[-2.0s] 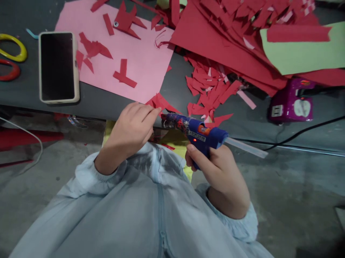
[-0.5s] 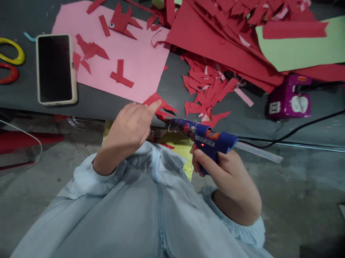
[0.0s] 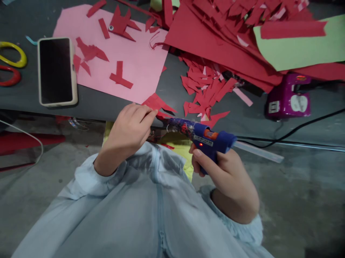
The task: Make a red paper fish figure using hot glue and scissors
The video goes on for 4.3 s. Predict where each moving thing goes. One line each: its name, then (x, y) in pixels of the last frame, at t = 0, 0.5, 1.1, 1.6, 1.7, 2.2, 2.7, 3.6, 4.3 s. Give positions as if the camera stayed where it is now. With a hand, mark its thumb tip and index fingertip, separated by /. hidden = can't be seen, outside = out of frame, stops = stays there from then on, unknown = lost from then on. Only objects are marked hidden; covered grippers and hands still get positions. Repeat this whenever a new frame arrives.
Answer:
blue hot glue gun: (205, 135) (239, 139) (236, 135) (233, 135) (233, 135) (228, 136) (228, 137) (228, 138) (238, 140)
left hand: (147, 124)/(156, 113) (151, 125)/(158, 117) (147, 127)/(162, 120) (148, 126)/(158, 114) (148, 128)/(159, 117) (148, 127)/(156, 113) (145, 123)/(151, 107) (139, 128)/(145, 118) (156, 123)/(164, 114)
right hand: (191, 150)/(194, 164) (217, 152)/(216, 162) (214, 149)/(213, 156) (211, 148)/(210, 157) (211, 147)/(211, 157) (209, 150)/(208, 160) (209, 151)/(207, 161) (209, 151)/(208, 161) (217, 152)/(214, 163)

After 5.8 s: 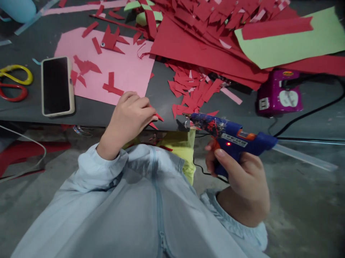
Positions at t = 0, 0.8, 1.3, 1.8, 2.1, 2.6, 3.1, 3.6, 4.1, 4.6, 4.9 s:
blue hot glue gun: (233, 136) (193, 131) (193, 130) (190, 127) (195, 131) (195, 130) (200, 134) (232, 131) (228, 130) (225, 131) (223, 132)
red paper fish figure: (151, 116) (152, 115) (152, 114) (152, 113) (152, 113) (153, 114) (153, 114) (147, 110) stops
left hand: (158, 115)/(154, 117) (154, 112)/(153, 113) (152, 110)/(151, 113) (151, 110)/(151, 114) (151, 111)/(151, 115) (151, 112)/(151, 115) (151, 116)/(153, 115) (149, 122)/(155, 118) (149, 123)/(155, 117) stops
right hand: (213, 149)/(208, 152) (180, 144)/(188, 160) (180, 144)/(190, 164) (177, 139)/(187, 162) (182, 144)/(192, 168) (182, 144)/(192, 168) (186, 147)/(193, 165) (210, 144)/(206, 151) (208, 145)/(206, 150) (206, 144)/(202, 153) (204, 144)/(201, 153)

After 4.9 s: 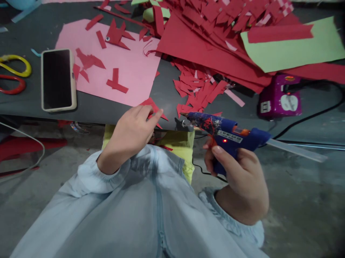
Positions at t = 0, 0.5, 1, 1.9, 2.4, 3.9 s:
blue hot glue gun: (229, 133) (229, 133) (230, 134) (242, 135) (243, 137) (208, 138)
left hand: (151, 124)/(159, 113) (152, 125)/(160, 117) (151, 124)/(156, 117) (144, 112)/(154, 98) (144, 107)/(156, 102) (151, 124)/(154, 114)
right hand: (209, 144)/(205, 153) (209, 145)/(205, 153) (211, 147)/(206, 155) (218, 145)/(209, 150) (219, 148)/(209, 153) (192, 149)/(192, 159)

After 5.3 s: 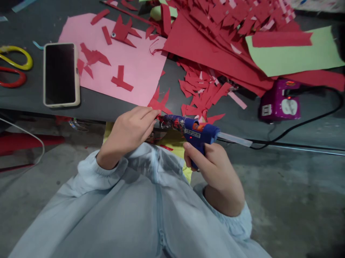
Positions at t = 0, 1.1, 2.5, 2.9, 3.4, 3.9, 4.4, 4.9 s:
blue hot glue gun: (195, 132) (201, 137) (226, 133) (224, 133) (223, 133) (223, 135) (223, 137) (231, 132)
left hand: (154, 122)/(159, 113) (154, 123)/(158, 114) (154, 126)/(159, 120) (154, 130)/(161, 124) (151, 127)/(158, 119) (150, 129)/(160, 118) (150, 131)/(162, 123) (155, 116)/(152, 98)
right hand: (182, 144)/(190, 168) (188, 149)/(198, 174) (206, 146)/(204, 153) (204, 146)/(202, 153) (204, 146)/(202, 155) (204, 148)/(202, 158) (204, 149)/(202, 159) (209, 144)/(202, 146)

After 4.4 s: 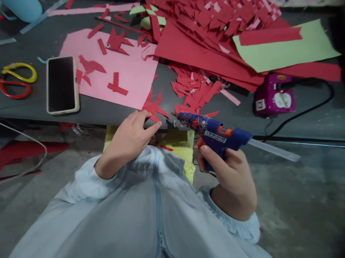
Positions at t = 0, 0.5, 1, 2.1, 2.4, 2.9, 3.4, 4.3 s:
blue hot glue gun: (215, 133) (222, 129) (228, 126) (215, 110) (213, 113) (207, 111) (229, 101) (189, 87)
red paper fish figure: (152, 108) (151, 109) (151, 111) (159, 128) (158, 129) (158, 128) (152, 125) (154, 121)
left hand: (147, 132)/(158, 124) (150, 117)/(146, 101) (152, 118)/(146, 97) (173, 130)/(163, 129) (170, 128)/(163, 131) (170, 126)/(160, 128) (165, 131)/(156, 136) (161, 129)/(154, 133)
right hand: (197, 146)/(197, 157) (202, 142)/(196, 144) (193, 142)/(201, 147) (173, 129)/(183, 126) (172, 131)/(181, 118) (169, 132)/(179, 118) (182, 120)/(194, 108) (158, 114)/(169, 102)

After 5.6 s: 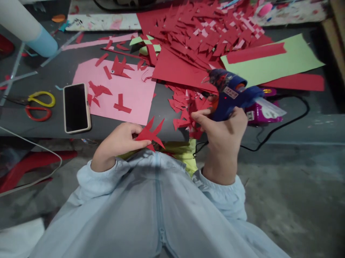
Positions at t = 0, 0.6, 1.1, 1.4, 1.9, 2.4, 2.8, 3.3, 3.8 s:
blue hot glue gun: (231, 91) (203, 93) (187, 101) (228, 81) (225, 94) (208, 110) (199, 115) (196, 115) (195, 114)
red paper fish figure: (149, 135) (155, 137) (157, 141) (154, 138) (141, 117) (142, 119) (143, 118) (144, 118) (146, 117)
right hand: (192, 113)/(206, 110) (170, 118)/(179, 104) (158, 125)/(170, 112) (183, 106)/(195, 97) (187, 116)/(198, 114) (177, 130)/(189, 132) (173, 132)/(184, 137) (171, 131)/(180, 137) (172, 130)/(180, 136)

